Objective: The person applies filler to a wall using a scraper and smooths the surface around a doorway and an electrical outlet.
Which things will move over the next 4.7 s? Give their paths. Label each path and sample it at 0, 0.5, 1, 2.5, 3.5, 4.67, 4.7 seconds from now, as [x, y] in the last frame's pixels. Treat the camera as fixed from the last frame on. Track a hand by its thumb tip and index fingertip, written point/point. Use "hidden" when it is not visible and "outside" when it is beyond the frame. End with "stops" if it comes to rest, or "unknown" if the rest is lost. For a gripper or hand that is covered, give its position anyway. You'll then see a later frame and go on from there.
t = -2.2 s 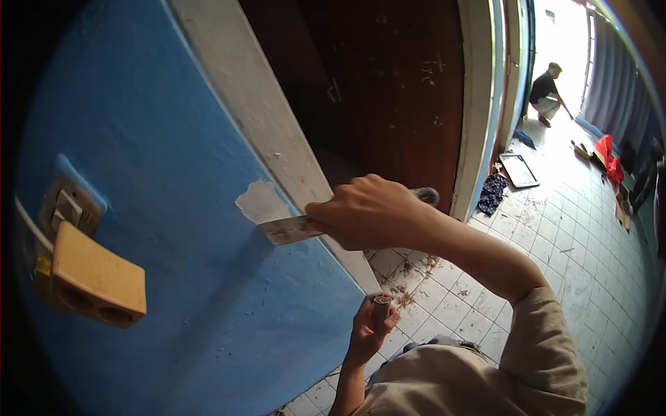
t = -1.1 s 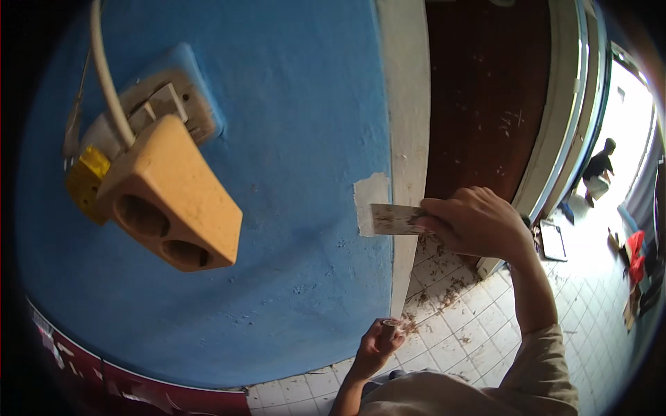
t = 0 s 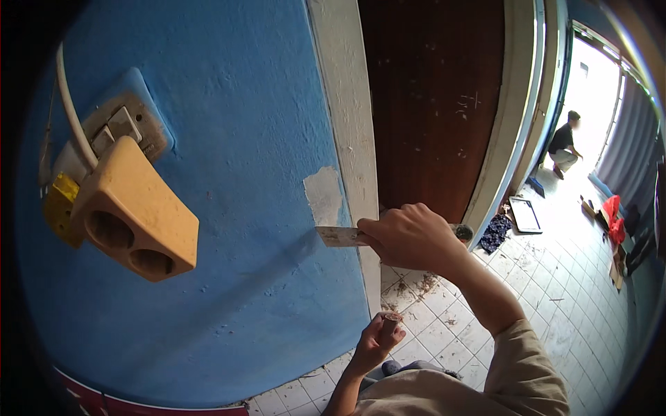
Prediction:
metal paint scraper: [368, 236] [377, 352] [374, 374] [379, 229] [377, 225] [376, 231] [373, 234]
small roll of sandpaper: [388, 327] [320, 358] [321, 365] [348, 260] [352, 260] [350, 266] [345, 268]
left hand: [402, 330]/[400, 320] [331, 344]/[339, 340] [332, 347]/[335, 349] [355, 237]/[365, 232] [349, 236]/[359, 235] [340, 242]/[347, 245] [337, 245]/[343, 247]
right hand: [372, 235]/[382, 233] [376, 352]/[373, 353] [403, 396]/[399, 361] [402, 240]/[395, 231] [413, 229]/[379, 217] [408, 238]/[376, 225] [402, 243]/[370, 229]

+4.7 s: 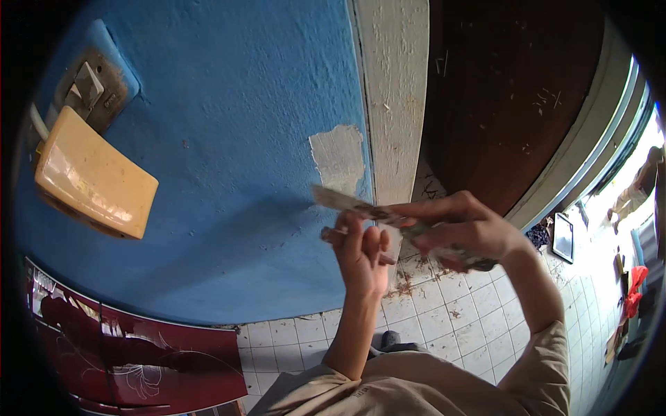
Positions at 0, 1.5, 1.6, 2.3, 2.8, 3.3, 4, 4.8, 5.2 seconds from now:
metal paint scraper: [395, 220] [365, 243] [362, 241] [357, 232] [359, 239] [359, 233] [359, 230] [358, 226] [357, 226]
small roll of sandpaper: [354, 245] [334, 261] [329, 259] [323, 249] [325, 255] [322, 248] [321, 244] [317, 237] [313, 236]
left hand: [352, 217]/[359, 221] [345, 228]/[349, 241] [343, 228]/[347, 244] [336, 219]/[343, 234] [337, 223]/[344, 240] [337, 216]/[345, 234] [337, 213]/[345, 231] [333, 205]/[342, 227] [330, 200]/[337, 226]
right hand: [425, 243]/[394, 212] [358, 245]/[356, 228] [355, 245]/[354, 228] [353, 237]/[348, 224] [351, 241]/[348, 227] [353, 236]/[350, 225] [353, 234]/[346, 220] [353, 227]/[346, 215] [349, 226]/[345, 209]

